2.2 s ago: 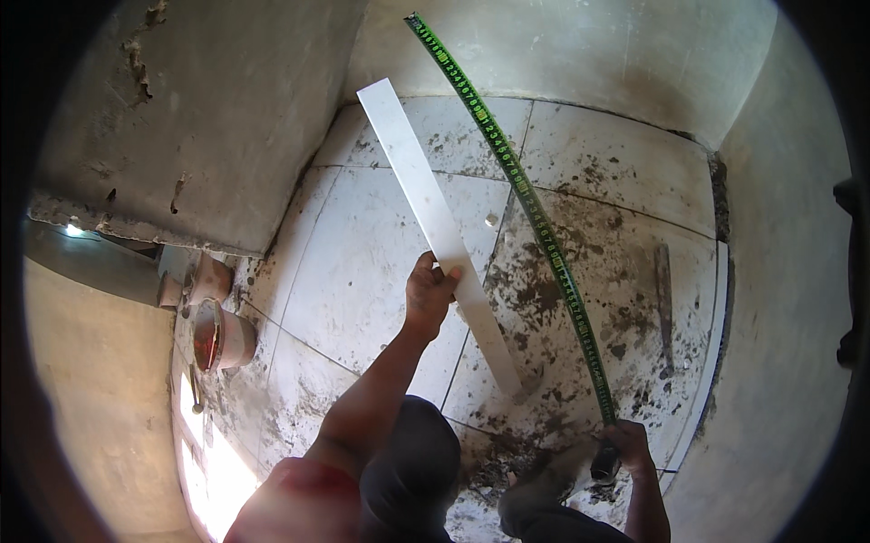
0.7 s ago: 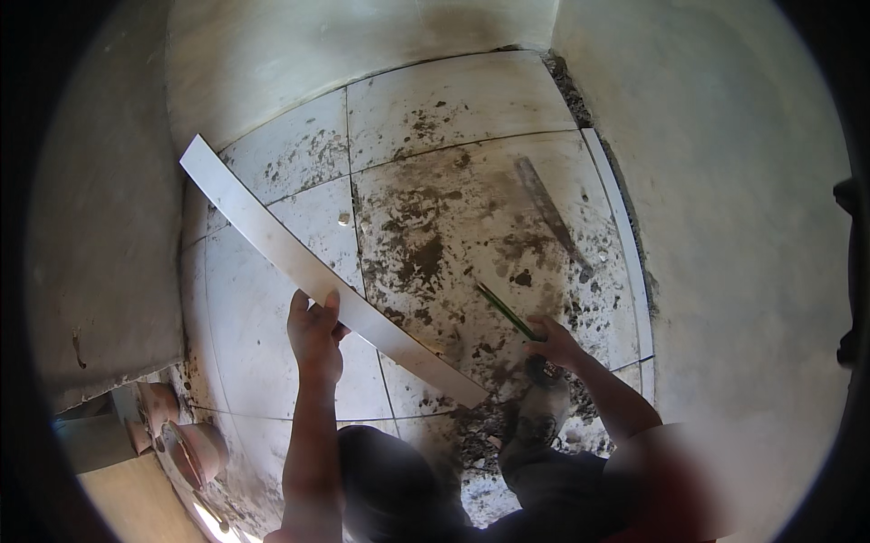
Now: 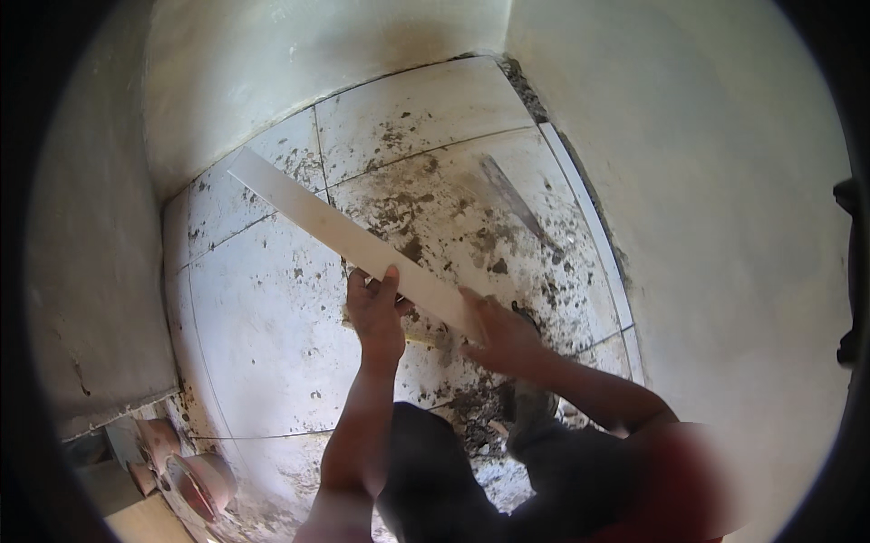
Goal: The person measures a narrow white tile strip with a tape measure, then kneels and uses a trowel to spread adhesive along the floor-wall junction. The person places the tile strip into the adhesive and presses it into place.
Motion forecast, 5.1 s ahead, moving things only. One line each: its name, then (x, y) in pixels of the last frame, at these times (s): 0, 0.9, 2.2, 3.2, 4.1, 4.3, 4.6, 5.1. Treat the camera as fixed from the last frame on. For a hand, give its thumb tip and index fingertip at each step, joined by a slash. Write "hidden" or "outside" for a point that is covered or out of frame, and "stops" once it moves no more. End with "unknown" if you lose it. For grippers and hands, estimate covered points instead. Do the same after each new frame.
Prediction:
narrow white tile strip: (364, 250) (559, 139) (540, 120) stops
left hand: (390, 268)/(384, 261) (487, 291)/(428, 268) (502, 294)/(441, 264) unknown
right hand: (458, 351)/(465, 291) (565, 190)/(581, 169) (550, 166)/(557, 143) (558, 163)/(559, 140) (561, 164)/(560, 141) (557, 166)/(562, 139) (553, 165)/(562, 139) (546, 163)/(561, 141)

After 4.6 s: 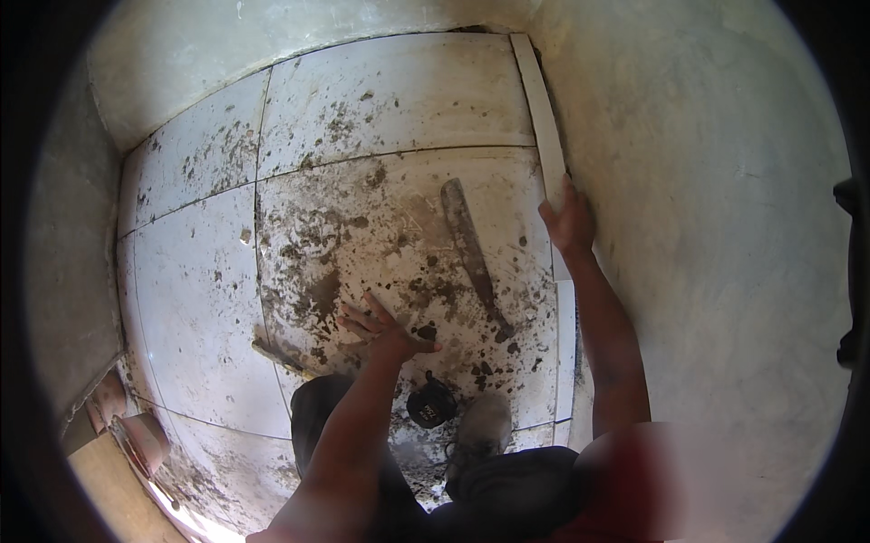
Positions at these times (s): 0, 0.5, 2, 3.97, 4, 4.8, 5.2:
narrow white tile strip: (548, 138) (543, 138) (543, 143) (388, 246) stops
long machete-like metal blade: (472, 255) (472, 255) (472, 255) (472, 255) (466, 248) (511, 213) (589, 100)
left hand: (440, 347)/(364, 296) (438, 346)/(363, 296) (438, 348)/(364, 296) (430, 346)/(384, 304) (426, 345)/(380, 303) (346, 272)/(311, 271) (352, 277)/(315, 274)
right hand: (543, 205)/(567, 174) (535, 201)/(564, 175) (537, 203)/(565, 188) (441, 314)/(459, 279) (448, 311)/(468, 276) (528, 251)/(528, 249) (587, 136)/(597, 138)

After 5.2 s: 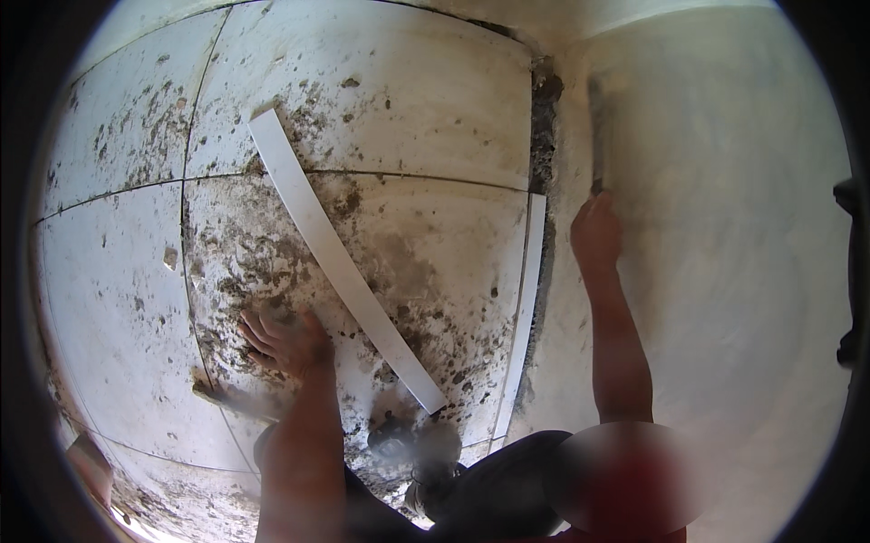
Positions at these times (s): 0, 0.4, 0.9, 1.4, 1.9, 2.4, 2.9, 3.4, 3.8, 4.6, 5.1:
long machete-like metal blade: (598, 160) (603, 132) (583, 129) (589, 126) (588, 143) (573, 177) (596, 188) (587, 209) (610, 185) (591, 201) (575, 217)
right hand: (588, 203)/(593, 204) (597, 173)/(602, 176) (584, 146)/(591, 146) (580, 164)/(586, 160) (581, 183)/(590, 178) (579, 191)/(589, 190) (582, 221)/(592, 225) (578, 246)/(587, 247) (588, 233)/(593, 233) (575, 236)/(584, 240) (570, 231)/(581, 233)

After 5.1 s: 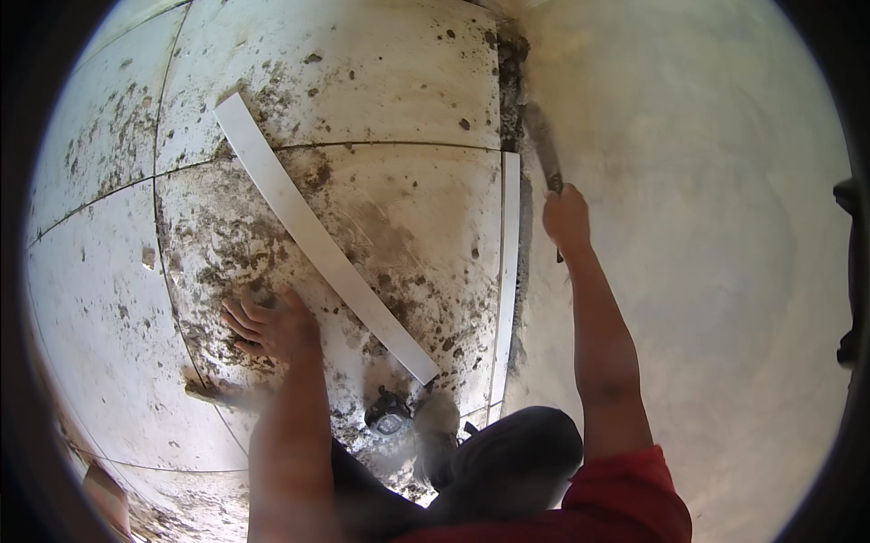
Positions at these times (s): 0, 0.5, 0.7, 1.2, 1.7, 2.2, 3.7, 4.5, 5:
long machete-like metal blade: (551, 171) (539, 170) (553, 175) (552, 179) (541, 173) (574, 147) (527, 184) (540, 180) (536, 189)
right hand: (546, 187)/(558, 188) (532, 193)/(532, 200) (550, 204)/(558, 207) (548, 214)/(555, 216) (543, 196)/(548, 201) (552, 189)/(558, 190) (522, 210)/(532, 215) (537, 209)/(555, 181) (534, 208)/(550, 183)

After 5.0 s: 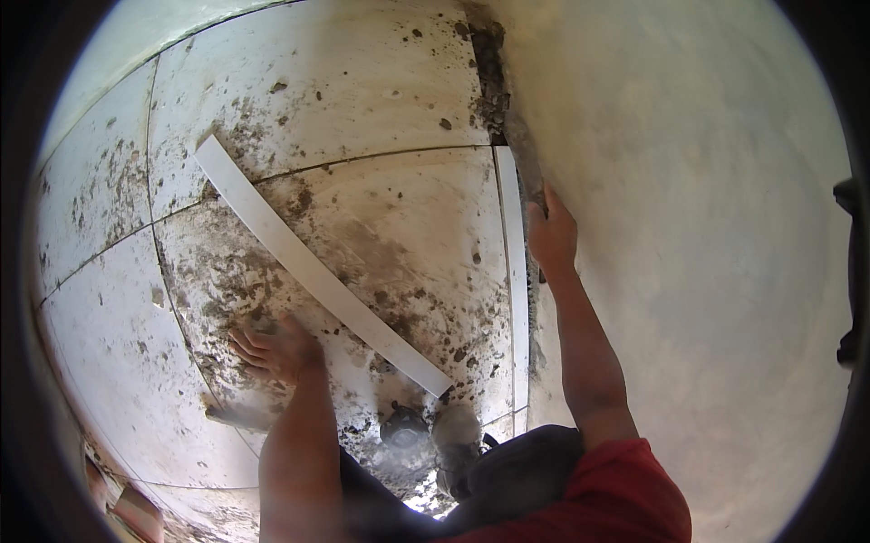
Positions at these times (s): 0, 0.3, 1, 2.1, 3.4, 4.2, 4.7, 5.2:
long machete-like metal blade: (533, 182) (559, 113) (568, 127) (543, 163) (537, 156) (513, 37) (507, 52) (535, 127)
right hand: (533, 202)/(548, 173) (554, 167)/(575, 134) (561, 170)/(586, 138) (544, 190)/(556, 152) (539, 187)/(552, 148) (527, 76)/(527, 43) (525, 80)/(527, 44) (558, 158)/(557, 121)

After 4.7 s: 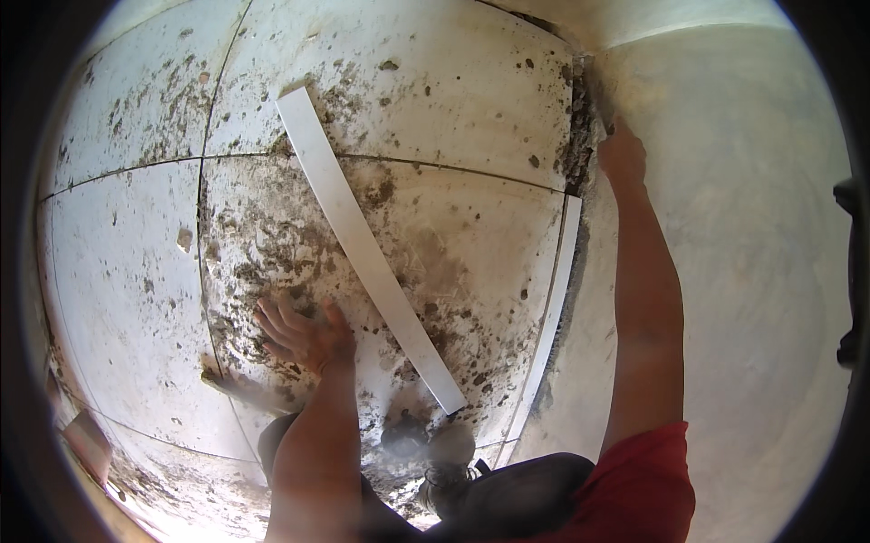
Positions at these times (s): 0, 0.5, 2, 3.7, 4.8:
long machete-like metal blade: (605, 111) (613, 190) (489, 239) stops
right hand: (611, 142)/(621, 109) (621, 223)/(629, 189) (495, 276)/(499, 275) (567, 121)/(576, 129) (552, 152)/(559, 155)

